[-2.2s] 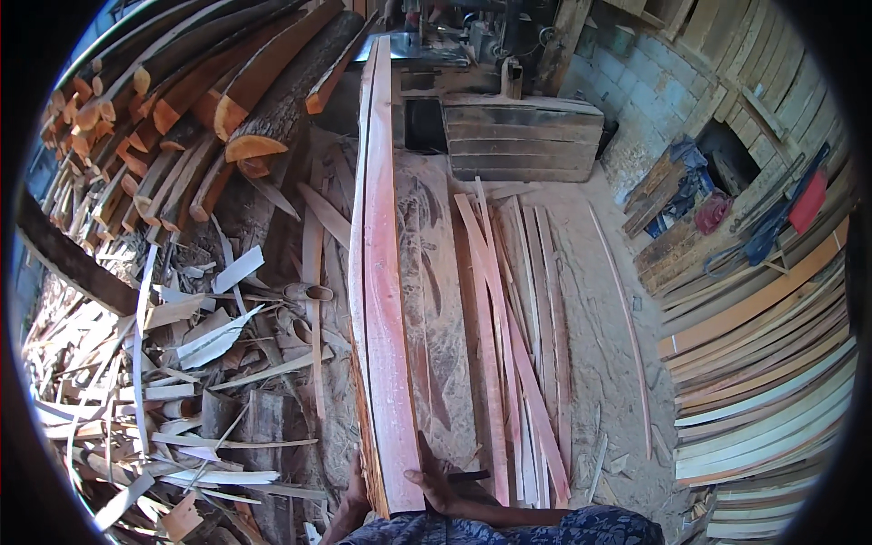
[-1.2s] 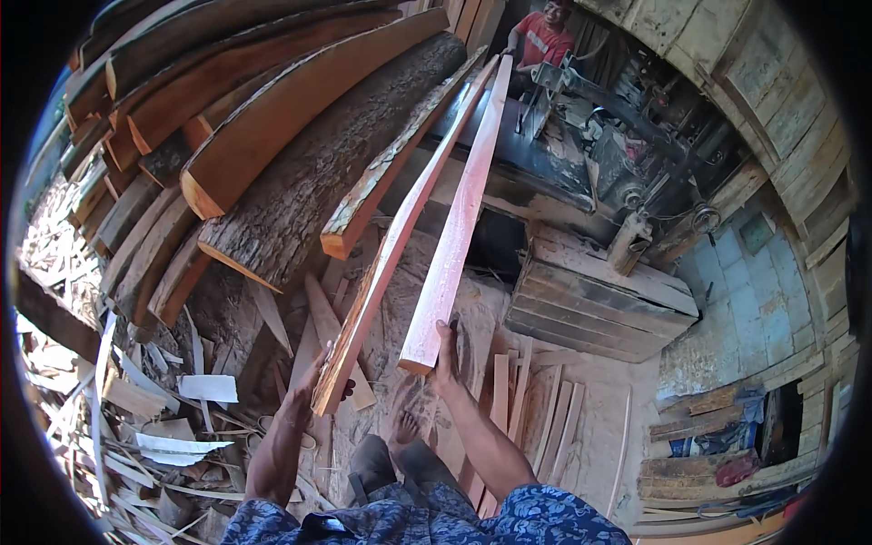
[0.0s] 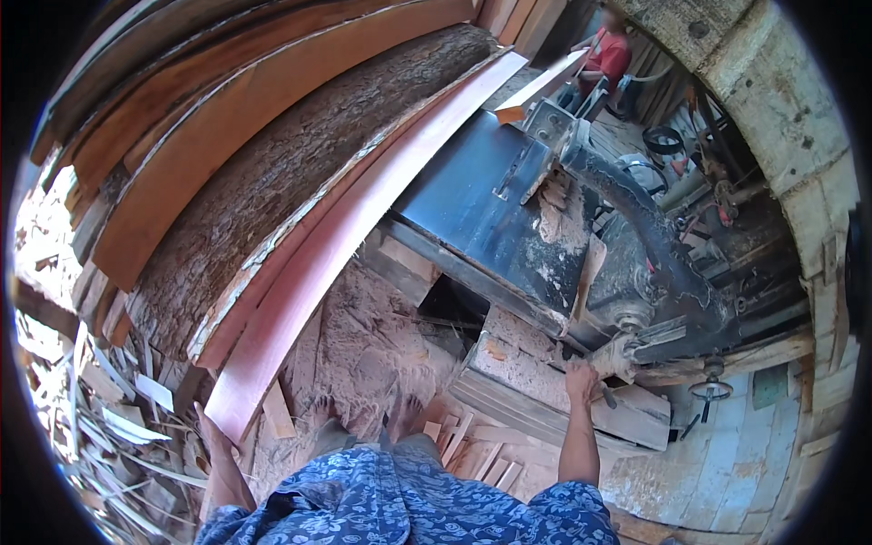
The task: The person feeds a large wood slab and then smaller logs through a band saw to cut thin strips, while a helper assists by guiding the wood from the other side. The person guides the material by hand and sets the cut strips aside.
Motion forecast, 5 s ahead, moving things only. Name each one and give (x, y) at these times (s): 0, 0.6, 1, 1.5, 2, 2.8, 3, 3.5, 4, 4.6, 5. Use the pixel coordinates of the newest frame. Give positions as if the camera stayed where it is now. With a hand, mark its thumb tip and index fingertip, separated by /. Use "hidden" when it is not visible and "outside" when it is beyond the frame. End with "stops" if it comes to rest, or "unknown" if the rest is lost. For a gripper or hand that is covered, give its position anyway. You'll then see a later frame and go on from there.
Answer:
bark-edged pink wood slab: (338, 234) (373, 220) (339, 189) (359, 180) (345, 159) (341, 212) (323, 227) (319, 265) (348, 249) (334, 265) (335, 261)
stick with blue cloth tip: (604, 390) (605, 423) (523, 299) (503, 152) (457, 280) (525, 196) (458, 256) (520, 427) (603, 415) (608, 391) hidden
left hand: (197, 403)/(218, 398) (305, 328)/(273, 317) (336, 346)/(331, 321) (269, 406)/(263, 393) (266, 372)/(263, 362) (219, 428)/(223, 428) (219, 408)/(233, 405) (225, 413)/(222, 399) (208, 413)/(197, 400) (281, 384)/(275, 371) (308, 378)/(307, 361)
right hand: (570, 370)/(578, 372) (587, 448)/(586, 450) (496, 362)/(524, 348) (486, 163)/(489, 172) (442, 325)/(458, 324) (499, 226)/(494, 234) (447, 303)/(451, 316) (479, 448)/(479, 455) (584, 435)/(588, 440) (541, 439)/(552, 431) (404, 523)/(404, 522)

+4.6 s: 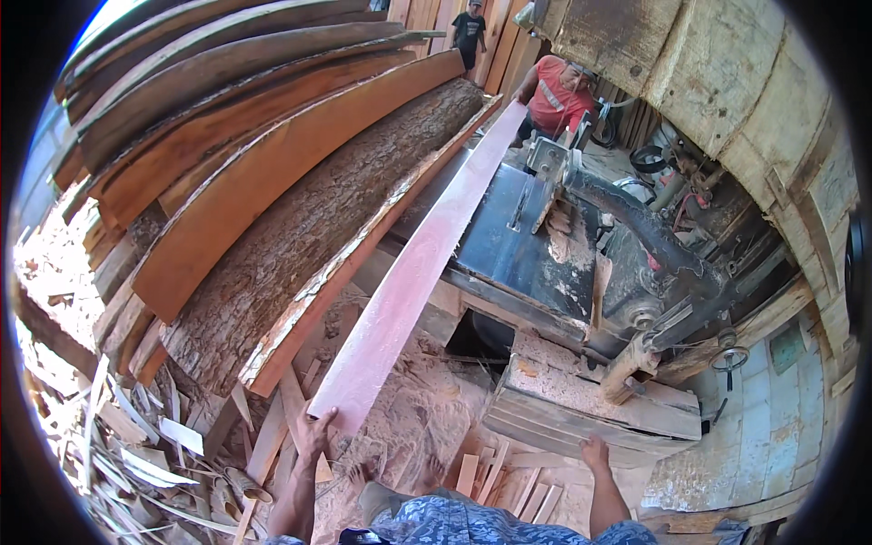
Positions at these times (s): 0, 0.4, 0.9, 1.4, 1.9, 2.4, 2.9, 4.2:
bark-edged pink wood slab: (422, 262) (410, 270) (391, 337) stops
left hand: (335, 411)/(326, 401) (358, 406)/(353, 395) (298, 523)/(295, 514) outside unknown
right hand: (582, 443)/(590, 435) outside outside outside unknown

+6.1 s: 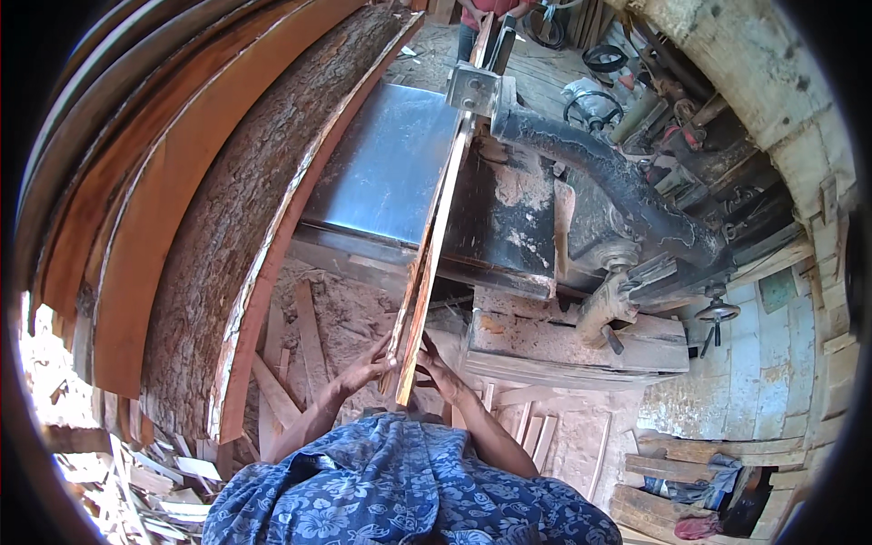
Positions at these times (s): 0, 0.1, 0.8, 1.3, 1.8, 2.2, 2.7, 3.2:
bark-edged pink wood slab: (441, 211) (436, 236) (410, 369) (387, 471) (374, 538) outside outside outside
left hand: (396, 361)/(390, 333) (395, 391)/(389, 357) (385, 490)/(376, 444) (376, 532)/(366, 491) outside/(360, 529) outside outside outside
right hand: (423, 351)/(425, 331) (406, 385)/(413, 352) (388, 482)/(400, 440) (377, 540)/(389, 502) outside/(380, 541) outside outside outside

